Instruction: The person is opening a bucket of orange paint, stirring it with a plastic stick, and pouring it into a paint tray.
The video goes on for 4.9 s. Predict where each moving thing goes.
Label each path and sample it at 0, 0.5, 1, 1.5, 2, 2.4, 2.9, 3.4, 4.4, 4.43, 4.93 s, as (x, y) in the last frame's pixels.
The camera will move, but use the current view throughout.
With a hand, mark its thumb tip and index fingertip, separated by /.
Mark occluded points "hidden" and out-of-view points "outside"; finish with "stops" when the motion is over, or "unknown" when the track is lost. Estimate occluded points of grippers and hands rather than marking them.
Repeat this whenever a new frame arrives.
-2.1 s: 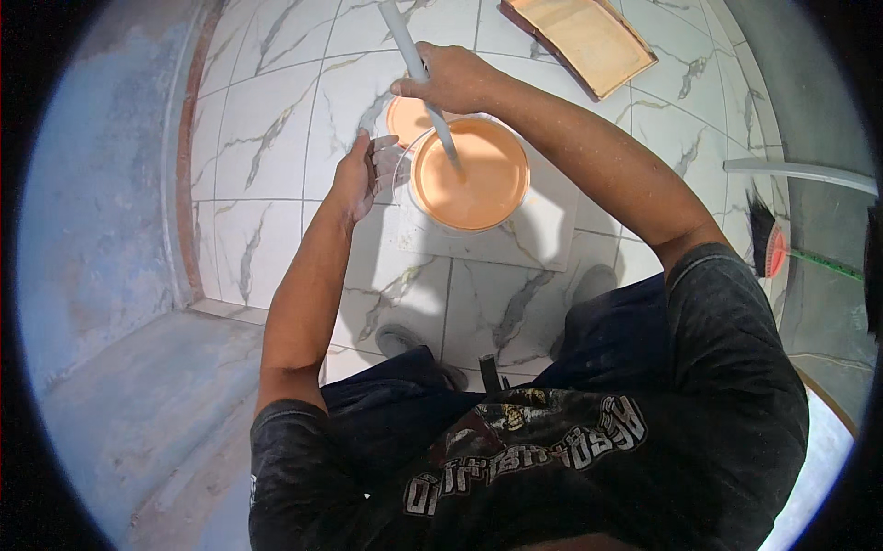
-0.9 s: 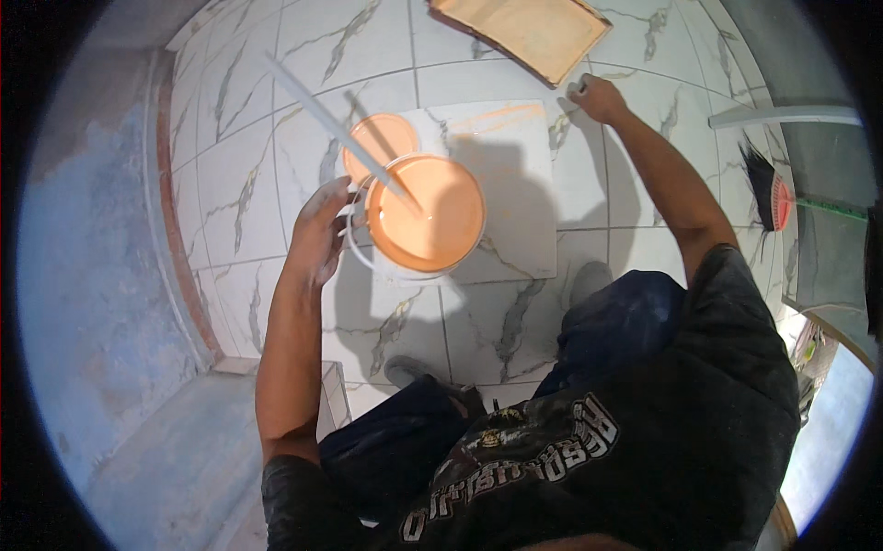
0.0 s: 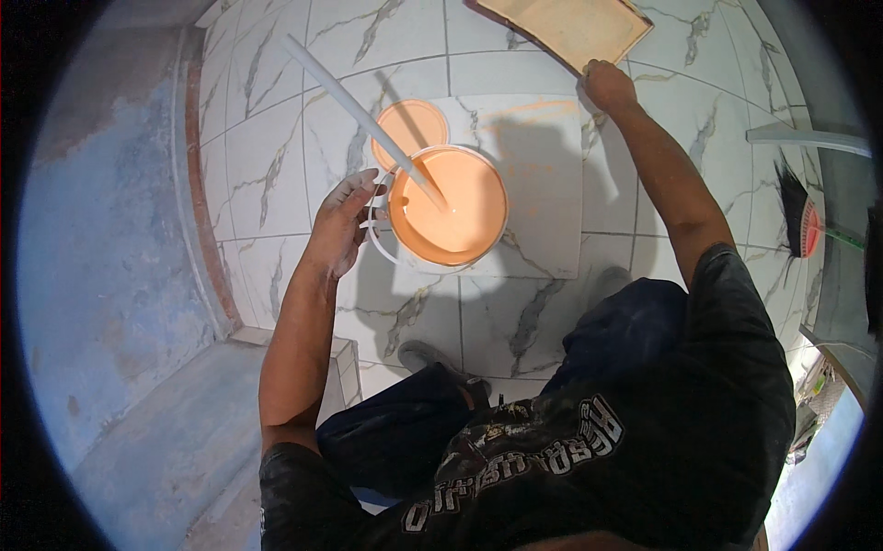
gray plastic stirring stick: (366, 121) (366, 121) (366, 121) (366, 121) (366, 121) (366, 121) (366, 121) (366, 121) (384, 132) (387, 139) (438, 125)
orange-stained paint tray: (566, 21) (572, 41) (611, 64) (590, 105) (560, 130) (561, 133) (588, 136) (662, 118) (649, 125) stops
left hand: (371, 184)/(379, 174) (369, 184)/(378, 175) (373, 187)/(380, 177) (376, 189)/(382, 178) (374, 203)/(379, 185) (370, 204)/(377, 186) unknown
right hand: (593, 75)/(596, 74) (601, 114)/(608, 105) (643, 147)/(647, 143) (569, 186)/(579, 185) (529, 223)/(539, 218) (630, 127)/(643, 127) (657, 158)/(661, 157) (712, 158)/(715, 162) (342, 109)/(364, 102) (341, 109)/(362, 102) (424, 25)/(422, 7)

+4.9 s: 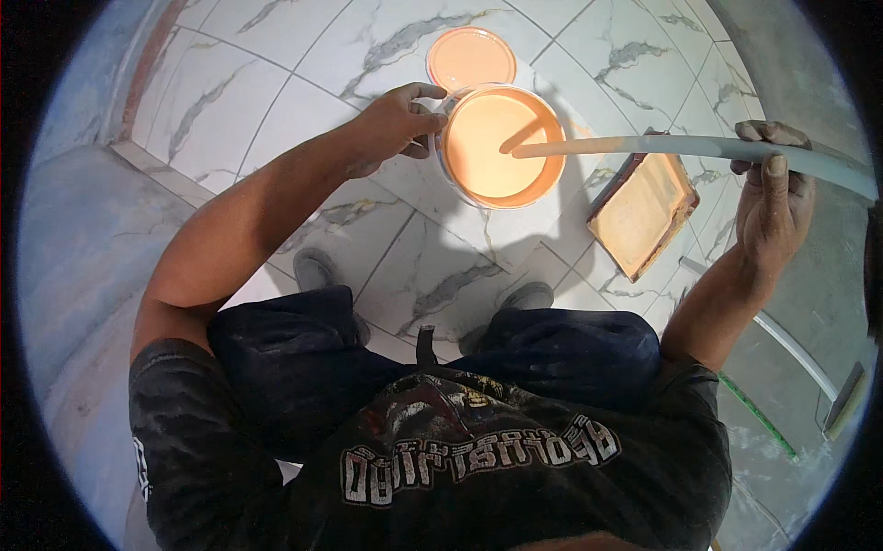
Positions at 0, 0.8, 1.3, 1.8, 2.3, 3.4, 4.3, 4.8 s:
gray plastic stirring stick: (690, 145) (699, 162) (684, 186) (648, 173) (620, 129) (541, 138) (545, 164) (531, 146)
left hand: (453, 119)/(441, 101) (454, 118)/(448, 100) (456, 122)/(446, 102) (449, 126)/(443, 102) (444, 130)/(436, 104) (440, 130)/(434, 105) (437, 130)/(439, 113) (476, 123)/(464, 130)
right hand: (774, 153)/(761, 125) (770, 191)/(765, 159) (747, 206)/(739, 185) (730, 202)/(722, 191) (679, 171)/(670, 163) (582, 175)/(563, 167) (563, 179)/(533, 183) (566, 213)/(566, 222)

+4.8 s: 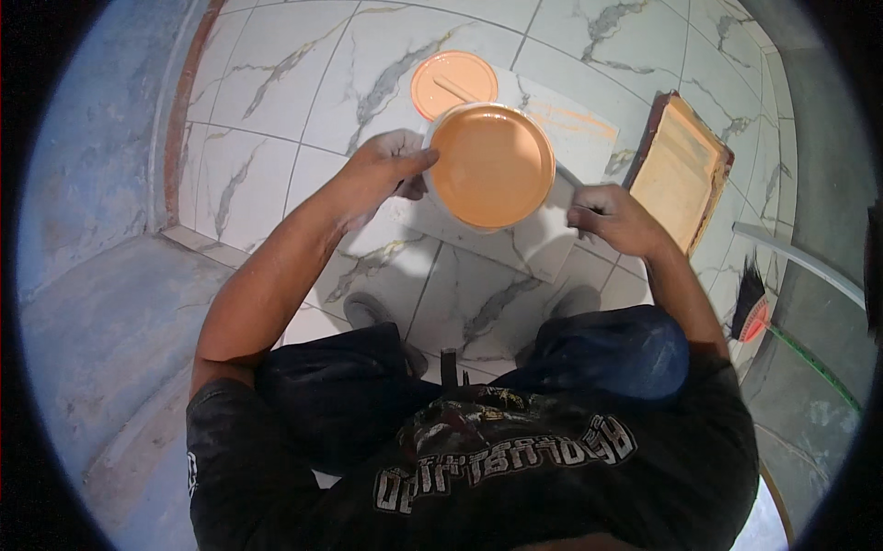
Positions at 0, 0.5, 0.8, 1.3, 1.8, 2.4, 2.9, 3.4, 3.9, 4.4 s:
blue and white bucket of orange paint: (490, 165) (491, 161) (481, 174) (547, 271) (650, 284) (695, 247) (700, 240) (705, 236) (710, 239) (712, 240)
left hand: (437, 152)/(433, 161) (446, 139)/(444, 153) (397, 150)/(408, 166) (490, 213)/(510, 232) (596, 239)/(596, 251) (650, 235)/(629, 230) (663, 236)/(643, 245) (677, 239)/(648, 250) (686, 243)/(659, 254) (687, 244)/(658, 256)
right hand: (564, 213)/(573, 221) (449, 173)/(455, 186) (476, 174)/(481, 190) (595, 388)/(614, 361) (713, 363)/(720, 347) (774, 283)/(768, 282) (772, 259)/(768, 257) (777, 242)/(775, 249) stops

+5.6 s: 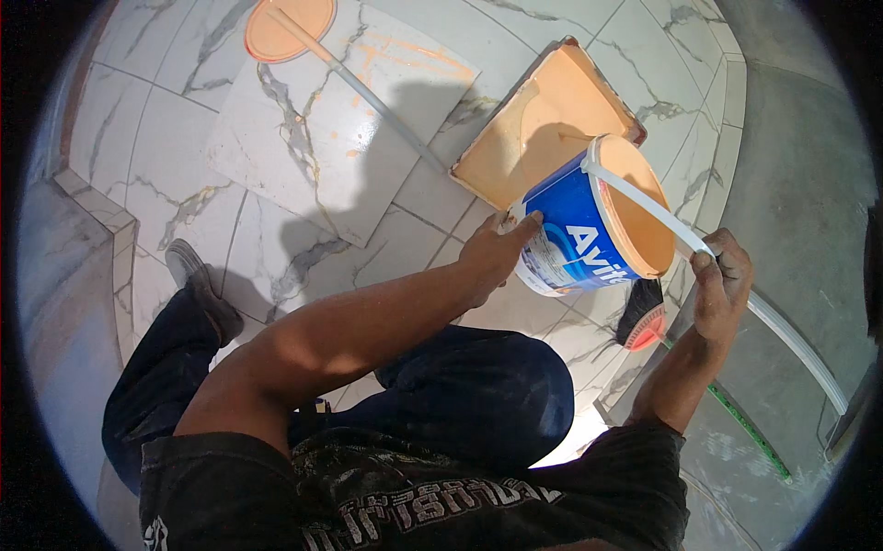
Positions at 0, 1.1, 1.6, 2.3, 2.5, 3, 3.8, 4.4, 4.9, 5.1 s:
blue and white bucket of orange paint: (590, 219) (620, 210) (638, 221) (671, 225) (620, 199) (666, 222) (632, 217) (623, 201) (543, 177) (366, 149)
left hand: (542, 217)/(513, 223) (508, 178)/(492, 183) (187, 215)/(188, 208) (113, 254)/(112, 246) (112, 251)/(112, 242) (94, 252)/(95, 245) (101, 250)/(101, 241) (95, 263)/(99, 257) (109, 270)/(115, 261) (111, 270)/(118, 257)
right hand: (699, 252)/(698, 261) (735, 270)/(724, 277) (780, 286)/(768, 287) (831, 320)/(812, 319) (771, 244)/(751, 248) (830, 306)/(815, 317) (764, 278)/(766, 308) (761, 252)/(764, 286) (818, 257)/(800, 321) (364, 156)/(509, 211)

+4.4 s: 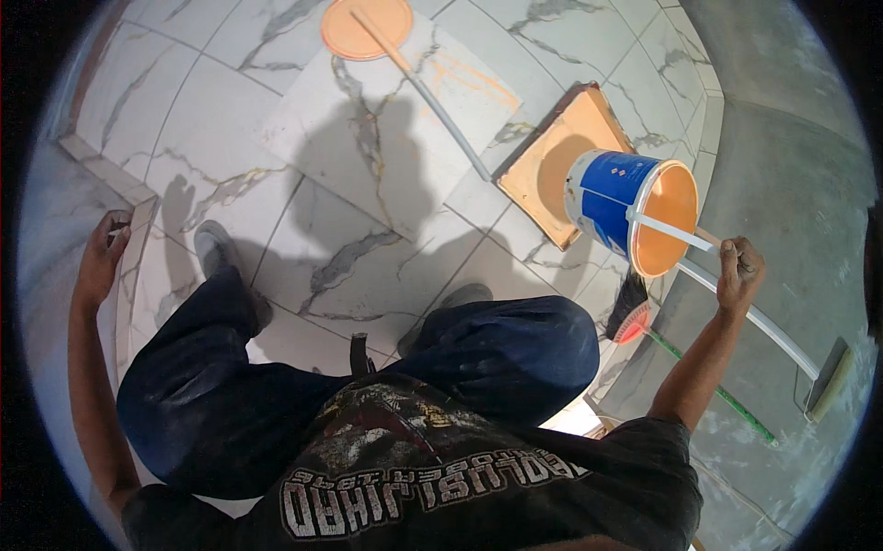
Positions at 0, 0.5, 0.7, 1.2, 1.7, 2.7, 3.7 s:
blue and white bucket of orange paint: (633, 209) (608, 188) (504, 153) (355, 122) stops
paint roller on a long pole: (764, 324) (764, 324) (764, 324) (764, 324) (764, 324) (729, 295) (719, 284)
left hand: (124, 229)/(126, 223) (139, 239)/(144, 232) (141, 239)/(147, 228) (129, 266)/(136, 257) (128, 224)/(137, 212) (135, 103)/(139, 98) (245, 51)/(219, 48)
right hand: (729, 239)/(732, 261) (751, 219)/(750, 250) (645, 171)/(664, 195) (325, 123)/(370, 120) (355, 181)/(358, 134) (707, 274)/(699, 295) (728, 288)/(728, 292)

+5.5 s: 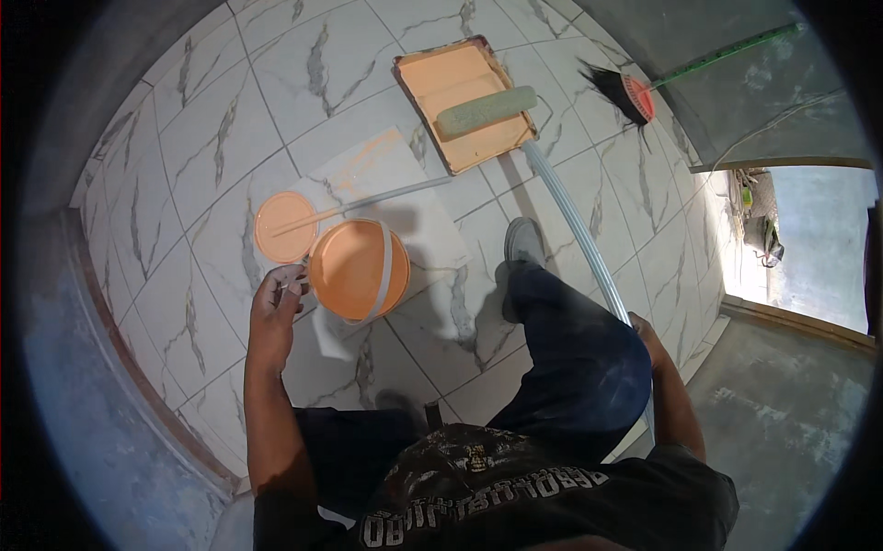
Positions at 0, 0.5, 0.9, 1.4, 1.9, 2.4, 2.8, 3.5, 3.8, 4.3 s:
paint roller on a long pole: (590, 248) (584, 245) (582, 248) (581, 244) (572, 232) (569, 228) (569, 224) (573, 234) (569, 223) (554, 202)
left hand: (299, 282)/(302, 272) (314, 270)/(319, 264) (317, 270)/(321, 262) (322, 267)/(324, 258) (324, 272)/(327, 262) (317, 271)/(321, 259) (315, 272)/(321, 258) (320, 270)/(324, 258) stops
right hand: (615, 336)/(619, 330) (613, 331)/(611, 326) (619, 328)/(615, 323) (614, 318)/(619, 302) (605, 311)/(609, 295) (602, 306)/(607, 290) (601, 301)/(605, 285) (603, 307)/(608, 289) (605, 301)/(610, 283) (590, 277)/(598, 253)

